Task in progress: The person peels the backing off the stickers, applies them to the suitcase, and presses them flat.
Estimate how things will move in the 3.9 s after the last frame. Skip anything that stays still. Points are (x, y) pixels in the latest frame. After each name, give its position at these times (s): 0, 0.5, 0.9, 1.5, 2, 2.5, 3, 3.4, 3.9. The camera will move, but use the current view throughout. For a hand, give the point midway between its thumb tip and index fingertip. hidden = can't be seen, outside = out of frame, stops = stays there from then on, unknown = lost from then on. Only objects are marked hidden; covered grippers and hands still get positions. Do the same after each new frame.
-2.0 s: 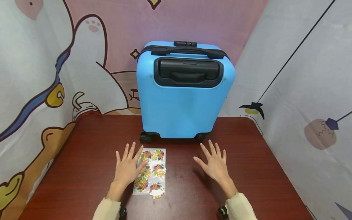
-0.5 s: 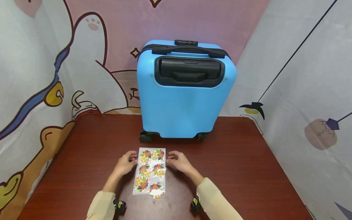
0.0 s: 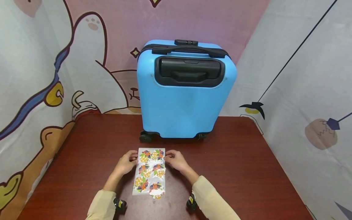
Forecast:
colorful fruit sticker: (157, 155) (157, 156) (158, 155) (161, 154) (162, 153) (163, 153) (163, 155) (164, 157) (164, 158)
colorful fruit sticker: (145, 156) (145, 156) (145, 156) (148, 154) (149, 153) (149, 154) (150, 156) (153, 157) (153, 158)
left hand: (140, 157) (140, 157) (141, 156) (143, 153) (144, 151) (145, 152) (146, 154) (149, 155) (149, 155)
right hand: (168, 157) (168, 158) (169, 157) (171, 155) (173, 155) (174, 155) (173, 151) (169, 152) (170, 154)

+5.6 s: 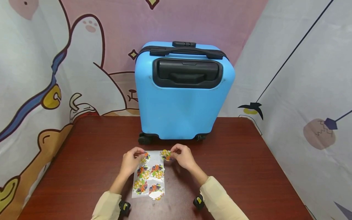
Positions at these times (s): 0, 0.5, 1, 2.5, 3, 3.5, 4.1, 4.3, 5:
colorful fruit sticker: (166, 155) (165, 156) (163, 151) (160, 109) (158, 101) (158, 97) stops
left hand: (147, 154) (162, 156) (161, 151) (156, 108) (154, 99) (154, 95) stops
right hand: (174, 154) (172, 153) (171, 150) (169, 108) (168, 99) (168, 95) stops

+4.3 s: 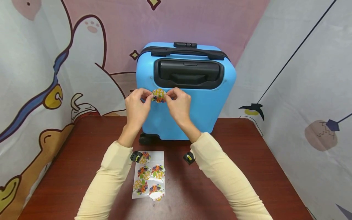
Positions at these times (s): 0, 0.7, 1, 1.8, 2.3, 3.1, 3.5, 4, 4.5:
left hand: (155, 94) (154, 94) (154, 95) (155, 97) (155, 96) (155, 97) (155, 97) (156, 98) (152, 104)
right hand: (170, 94) (170, 95) (172, 95) (168, 98) (164, 92) (164, 95) (164, 95) (166, 104) (170, 112)

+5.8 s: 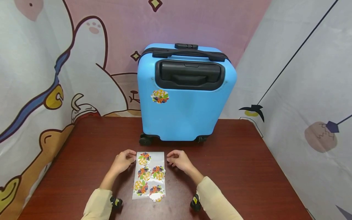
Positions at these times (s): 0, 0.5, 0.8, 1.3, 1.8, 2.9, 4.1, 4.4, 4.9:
colorful fruit sticker: (145, 159) (145, 159) (145, 158) (144, 158) (146, 156) (148, 156) (154, 159) stops
left hand: (139, 156) (139, 159) (140, 159) (140, 156) (142, 155) (145, 155) (152, 158) stops
right hand: (171, 159) (168, 162) (167, 161) (168, 160) (170, 159) (171, 156) (162, 156) stops

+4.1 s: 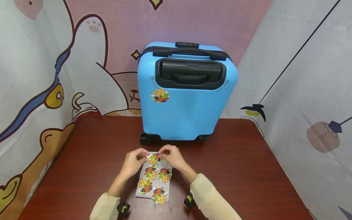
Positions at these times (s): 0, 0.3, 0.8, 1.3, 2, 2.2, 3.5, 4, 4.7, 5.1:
white sheet of fruit stickers: (155, 175) (155, 176) (152, 177) (147, 175) stops
colorful fruit sticker: (154, 159) (154, 159) (153, 159) (157, 156) (160, 156) (160, 156) (162, 149) (165, 137) (170, 121) (173, 115)
left hand: (152, 158) (152, 157) (150, 156) (142, 154) (138, 156) (140, 154) (159, 150) (161, 137) (167, 122) (169, 115)
right hand: (162, 155) (162, 156) (162, 157) (164, 155) (169, 155) (170, 155) (170, 149) (173, 136) (179, 120) (182, 113)

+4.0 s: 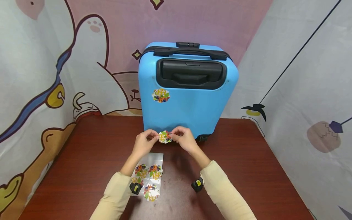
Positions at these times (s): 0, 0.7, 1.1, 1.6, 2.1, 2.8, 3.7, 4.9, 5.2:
colorful fruit sticker: (165, 137) (170, 121) (174, 114) (177, 106) (180, 100) (180, 97) stops
left hand: (162, 137) (167, 121) (170, 114) (174, 106) (176, 99) (177, 96) (177, 96) (176, 100) (176, 100)
right hand: (174, 136) (180, 120) (182, 113) (187, 104) (191, 98) (191, 96) (192, 95) (187, 101) (186, 95)

